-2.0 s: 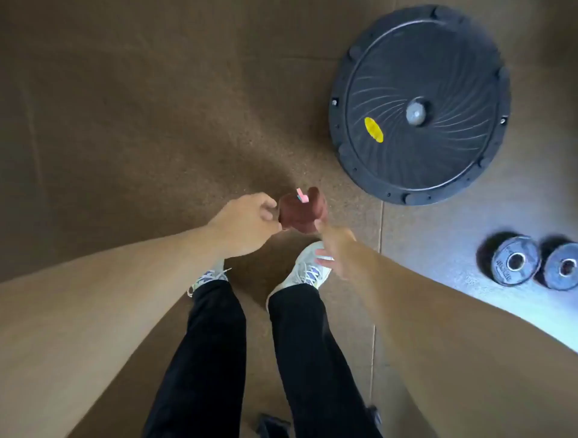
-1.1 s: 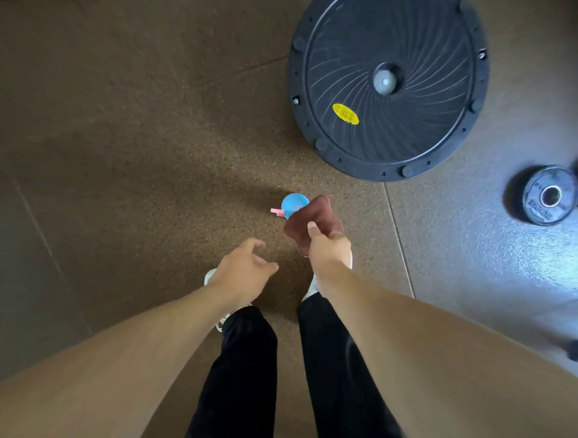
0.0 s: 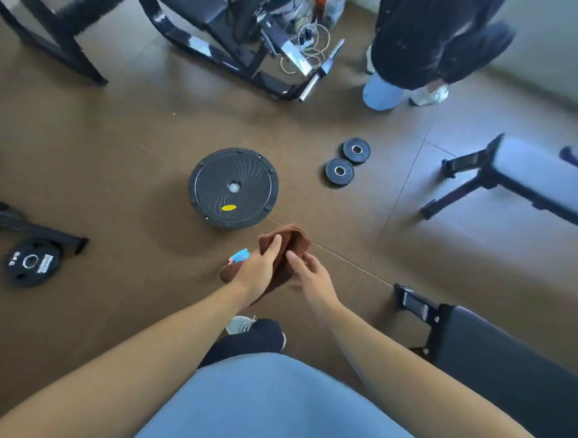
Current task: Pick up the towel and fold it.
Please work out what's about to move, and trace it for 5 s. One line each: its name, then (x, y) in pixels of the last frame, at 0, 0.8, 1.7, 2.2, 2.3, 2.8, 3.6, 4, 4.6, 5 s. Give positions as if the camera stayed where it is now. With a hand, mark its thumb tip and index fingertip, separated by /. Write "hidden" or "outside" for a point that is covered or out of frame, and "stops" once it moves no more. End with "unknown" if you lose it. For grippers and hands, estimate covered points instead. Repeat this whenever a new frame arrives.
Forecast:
brown towel: (280, 256) (461, 417) (477, 384) (562, 350) outside (502, 375) (477, 364) (450, 416) (504, 351) (484, 349)
left hand: (283, 229)/(285, 250) (489, 387)/(487, 396) (520, 347)/(486, 355) (559, 334)/(549, 330) (575, 330)/(566, 323) (492, 377)/(495, 383) (471, 341)/(469, 344) (443, 398)/(450, 408) (509, 321)/(514, 322) (459, 359)/(474, 362)
right hand: (285, 248)/(292, 251) (469, 412)/(494, 379) (523, 395)/(515, 393) outside outside (515, 398)/(516, 385) (493, 364)/(491, 357) (464, 425)/(460, 415) (528, 337)/(529, 332) (508, 390)/(494, 375)

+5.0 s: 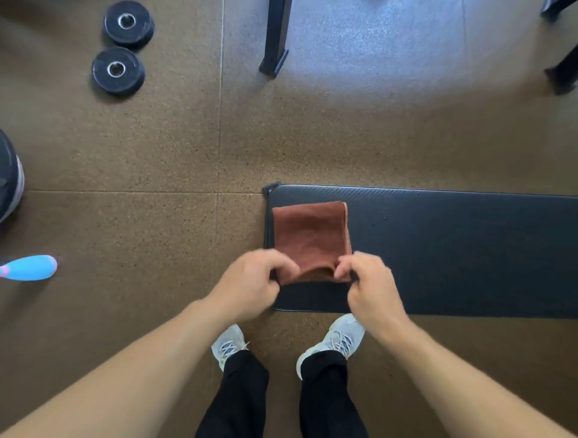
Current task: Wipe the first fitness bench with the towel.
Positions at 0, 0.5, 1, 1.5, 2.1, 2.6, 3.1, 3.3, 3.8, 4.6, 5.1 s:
brown towel: (312, 241) (310, 222) (318, 246) (311, 202) (301, 271) (372, 200) (457, 198) (379, 191) (452, 188) (362, 195) (337, 193)
left hand: (269, 282)/(296, 272) (287, 278)/(260, 229) (276, 279)/(262, 210) (257, 204)/(267, 219) (261, 201)/(270, 216) (330, 239)/(308, 176) (371, 250)/(325, 173) (370, 252)/(325, 173) (369, 251)/(324, 174) (347, 251)/(279, 196) (346, 253)/(296, 189)
right hand: (364, 286)/(337, 274) (272, 228)/(302, 194) (303, 281)/(293, 244) (288, 200)/(290, 170) (280, 303)/(273, 267) (358, 210)/(354, 178) (428, 199)/(424, 187) (351, 184)/(347, 183) (427, 171)/(432, 190) (340, 178)/(342, 183) (319, 185)/(322, 179)

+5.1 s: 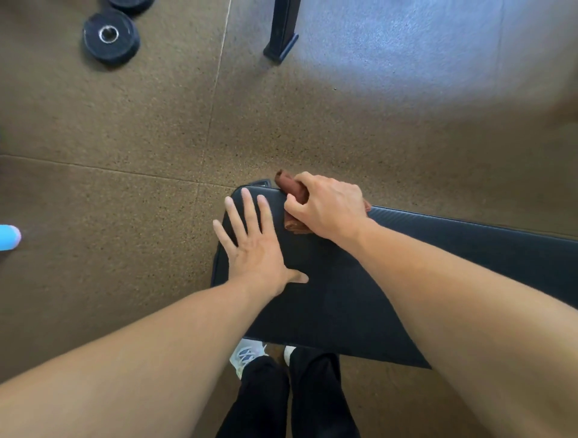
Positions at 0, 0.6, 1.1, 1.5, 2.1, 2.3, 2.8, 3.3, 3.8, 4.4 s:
brown towel: (312, 204) (440, 237) (394, 268) (358, 318) (314, 277) (267, 320) (248, 310) (366, 330) (440, 354) (271, 292)
left hand: (311, 276)/(260, 193) (309, 279)/(296, 191) (309, 280)/(298, 191) (310, 277)/(297, 197) (239, 375)/(234, 324) (203, 389)/(194, 338) (201, 394)/(186, 340) (302, 376)/(314, 346) (320, 346)/(322, 283) (232, 362)/(220, 305)
right hand: (289, 192)/(298, 185) (397, 240)/(418, 203) (347, 307)/(359, 258) (325, 362)/(322, 324) (274, 282)/(302, 241) (231, 344)/(239, 299) (229, 330)/(205, 301) (364, 358)/(335, 331) (410, 364)/(416, 329) (245, 304)/(239, 272)

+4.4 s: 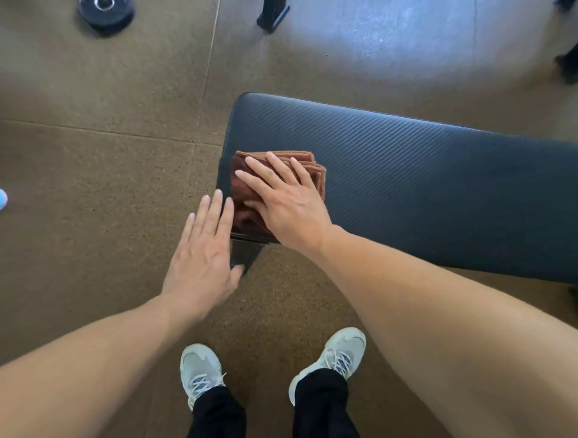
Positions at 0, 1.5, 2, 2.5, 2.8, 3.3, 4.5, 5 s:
brown towel: (277, 191) (497, 176) (494, 189) (525, 174) (542, 147) (487, 163) (487, 159) outside
left hand: (239, 265)/(227, 197) (419, 224)/(429, 158) (429, 230)/(432, 157) (518, 188)/(494, 160) (496, 154)/(504, 159) (465, 184)/(457, 139) (455, 212)/(445, 166) (457, 212)/(456, 164)
right hand: (252, 199)/(244, 174) (462, 171)/(483, 136) (466, 231)/(488, 183) (559, 155)/(550, 155) outside (462, 135)/(466, 128) (461, 127)/(454, 134) outside/(573, 153)

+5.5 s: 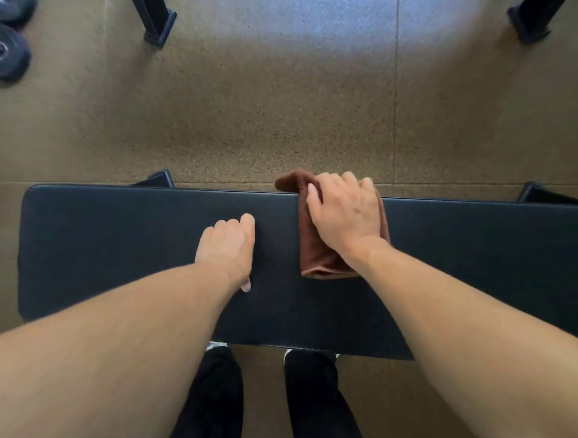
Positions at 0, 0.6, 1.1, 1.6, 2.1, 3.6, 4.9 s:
brown towel: (334, 228) (351, 234) (253, 287) (146, 288) (182, 265) (145, 311) (369, 302)
left hand: (246, 288)/(244, 239) (251, 290)/(238, 245) (162, 340)/(132, 299) (137, 350)/(105, 305) (138, 359)/(115, 296) (174, 417)/(169, 372) (320, 342)/(311, 281)
right hand: (315, 186)/(321, 192) (326, 217)/(332, 190) (228, 308)/(241, 273) (136, 319)/(128, 281) (156, 275)/(164, 234) (183, 336)/(129, 328) (372, 355)/(361, 321)

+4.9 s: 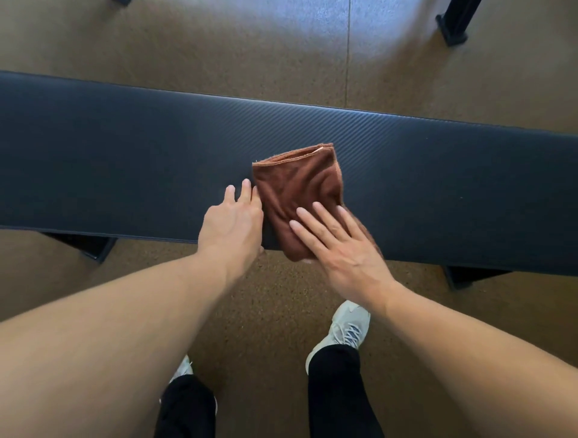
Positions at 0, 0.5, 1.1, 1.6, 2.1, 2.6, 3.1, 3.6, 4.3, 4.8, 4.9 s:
brown towel: (307, 200) (351, 213) (148, 191) (330, 194) (422, 159) (415, 149) (397, 141) (433, 141) (528, 154) (458, 149) (470, 152)
left hand: (260, 243)/(253, 178) (259, 243)/(255, 193) (128, 334)/(103, 276) (264, 250)/(260, 193) (369, 210)/(368, 109) (368, 210)/(367, 108) (365, 211)/(367, 112) (372, 210)/(370, 104) (459, 199)/(419, 107) (464, 201)/(419, 102) (466, 200)/(420, 101)
right hand: (309, 254)/(300, 218) (325, 258)/(329, 226) (144, 242)/(124, 199) (323, 219)/(323, 186) (413, 131)/(420, 107) (407, 110)/(407, 119) (370, 116)/(372, 135) (414, 113)/(413, 128) (528, 123)/(533, 139) (447, 120)/(439, 125) (464, 121)/(458, 127)

